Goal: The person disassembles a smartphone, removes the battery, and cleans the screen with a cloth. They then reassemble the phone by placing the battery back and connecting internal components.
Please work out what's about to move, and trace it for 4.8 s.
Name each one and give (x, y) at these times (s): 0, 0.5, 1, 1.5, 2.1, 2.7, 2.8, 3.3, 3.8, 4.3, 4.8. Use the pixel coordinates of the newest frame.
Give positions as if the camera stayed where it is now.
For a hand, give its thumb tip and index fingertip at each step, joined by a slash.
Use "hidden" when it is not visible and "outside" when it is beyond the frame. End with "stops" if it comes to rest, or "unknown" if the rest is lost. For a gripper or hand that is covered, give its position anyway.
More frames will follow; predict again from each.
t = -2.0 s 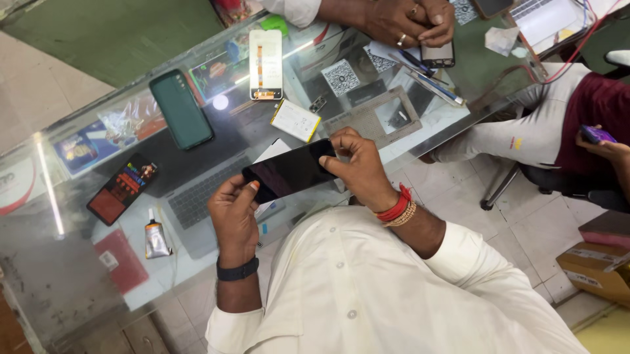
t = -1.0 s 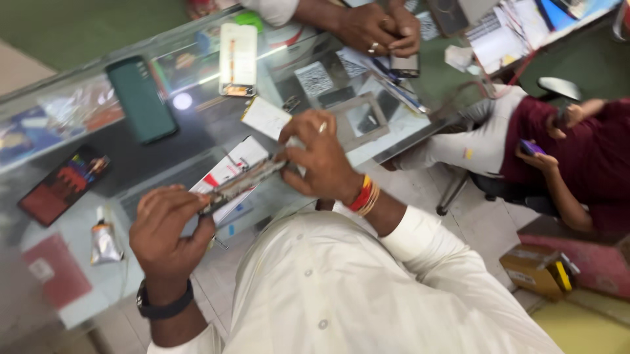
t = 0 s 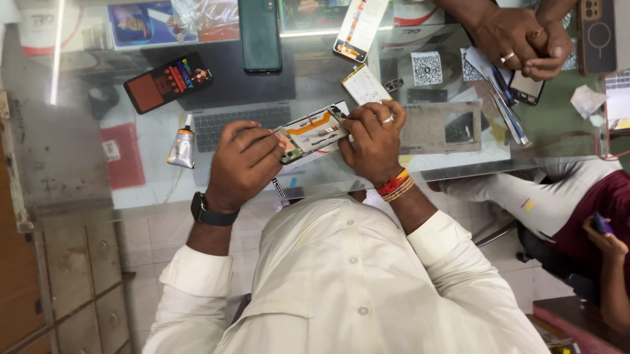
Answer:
black smartphone with open back: (311, 135) (331, 132) (322, 130) (320, 131) (316, 128) (322, 128) (322, 131) stops
left hand: (279, 157)/(281, 149) (305, 152)/(304, 151) (298, 149)/(293, 150) (290, 153)/(287, 150) (313, 168)/(309, 143) (308, 158)/(310, 144) (307, 157)/(309, 145) (314, 158)/(302, 132) (350, 176)/(350, 138) (352, 177)/(350, 139) (319, 164)/(293, 128)
right hand: (343, 135)/(342, 124) (354, 143)/(360, 122) (342, 148)/(353, 121) (334, 151)/(352, 122) (354, 138)/(351, 121) (367, 140)/(353, 77) (370, 145)/(358, 83) (387, 144)/(390, 98) (393, 148)/(395, 109) (396, 150)/(392, 119) (327, 149)/(322, 134)

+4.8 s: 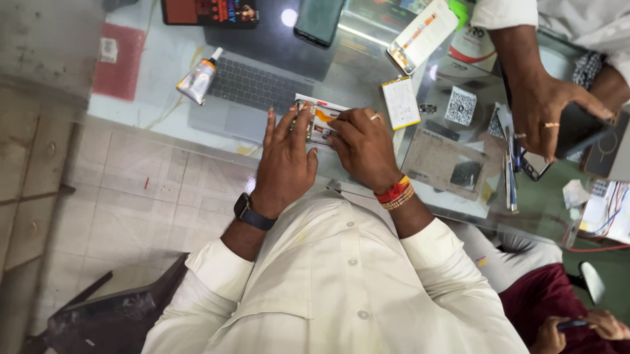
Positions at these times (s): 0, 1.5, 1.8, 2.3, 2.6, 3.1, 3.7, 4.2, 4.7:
black smartphone with open back: (330, 125) (322, 127) (322, 128) (321, 129) (321, 129) (323, 128) (326, 128) (336, 133) (340, 133)
left hand: (314, 151)/(306, 105) (288, 148)/(289, 110) (288, 149)/(289, 111) (286, 149)/(288, 113) (287, 149)/(287, 114) (289, 151)/(290, 115) (297, 151)/(295, 114) (320, 143)/(327, 127) (321, 137)/(328, 133)
right hand: (328, 140)/(330, 124) (316, 143)/(308, 132) (316, 144)/(308, 134) (314, 145)/(305, 136) (313, 146)/(306, 137) (314, 148)/(308, 137) (319, 144)/(312, 134) (370, 151)/(365, 139) (368, 150)/(357, 141)

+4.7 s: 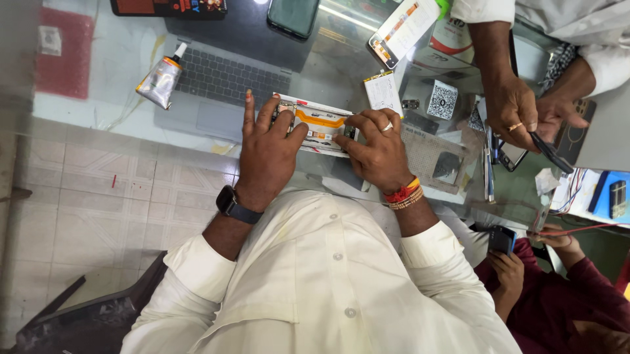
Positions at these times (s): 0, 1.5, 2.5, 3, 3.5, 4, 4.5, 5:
left hand: (297, 133)/(304, 129) (287, 126)/(295, 111) (286, 126)/(292, 114) (287, 122)/(291, 111) (287, 123)/(292, 113) (306, 145)/(296, 119) (306, 158)/(312, 113) (311, 155)/(306, 103)
right hand: (346, 146)/(335, 137) (326, 140)/(305, 129) (317, 142)/(295, 127) (315, 141)/(296, 129) (315, 140)/(294, 127) (411, 149)/(411, 123) (435, 198)/(456, 139) (422, 205)/(432, 146)

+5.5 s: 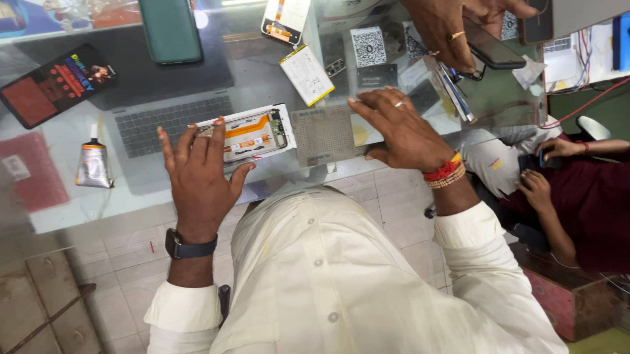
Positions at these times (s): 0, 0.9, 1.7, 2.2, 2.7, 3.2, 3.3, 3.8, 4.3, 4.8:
black smartphone with open back: (241, 138) (231, 141) (236, 135) (221, 136) (214, 141) (218, 131) (213, 131) (227, 92) (235, 67) (250, 83)
left hand: (252, 165)/(219, 120) (213, 166)/(177, 111) (224, 155)/(205, 109) (209, 149)/(192, 104) (204, 148)/(186, 102) (189, 143)/(175, 115) (188, 139)/(157, 116) (224, 102)/(210, 89) (223, 59)/(211, 45) (257, 89)/(236, 63)
right hand: (369, 159)/(351, 99) (257, 156)/(234, 116) (242, 161)/(210, 101) (233, 142)/(197, 113) (237, 167)/(212, 101) (270, 140)/(263, 127) (270, 143)/(263, 124) (268, 109)/(259, 112) (442, 96)/(500, 91) (576, 58)/(592, 36)

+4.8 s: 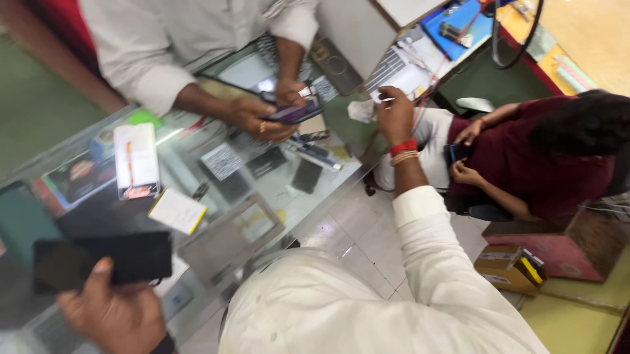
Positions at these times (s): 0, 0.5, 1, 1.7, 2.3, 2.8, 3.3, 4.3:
black smartphone with open back: (103, 261) (146, 235) (132, 239) (113, 242) (117, 243) (114, 248) (111, 251) (113, 254)
small white cleaning cloth: (361, 110) (355, 107) (197, 212) (178, 220) (188, 254) (207, 227) (185, 256) (208, 258)
left hand: (112, 262)/(81, 252) (141, 238)/(120, 234) (127, 239)/(103, 234) (109, 244)/(83, 239) (114, 245)/(90, 241) (110, 250)/(83, 246) (109, 251)/(83, 250) (115, 252)/(88, 251)
right hand: (376, 94)/(375, 77) (347, 102)/(349, 102) (194, 216)/(187, 209) (166, 274)/(167, 226) (178, 270)/(183, 263) (197, 236)/(199, 231) (183, 263)/(173, 264) (194, 267)/(196, 268)

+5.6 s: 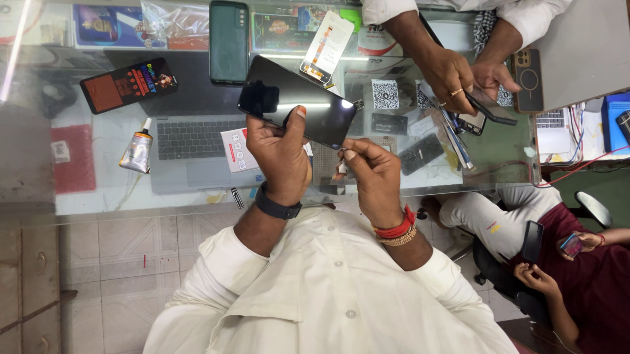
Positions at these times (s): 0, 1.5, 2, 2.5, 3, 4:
black smartphone with open back: (296, 102) (331, 139) (326, 135) (318, 126) (324, 136) (323, 140)
small white cleaning cloth: (342, 165) (342, 96) (354, 134) (377, 177) (360, 175) (349, 149)
left hand: (301, 111)/(279, 96) (324, 136)/(324, 111) (322, 133)/(322, 112) (313, 123)/(314, 99) (319, 135)/(322, 110) (320, 139)/(323, 114)
right hand: (348, 151)/(339, 145) (354, 105)/(344, 97) (361, 139)/(355, 134) (381, 173)/(378, 171) (365, 176)/(364, 169) (351, 150)/(352, 145)

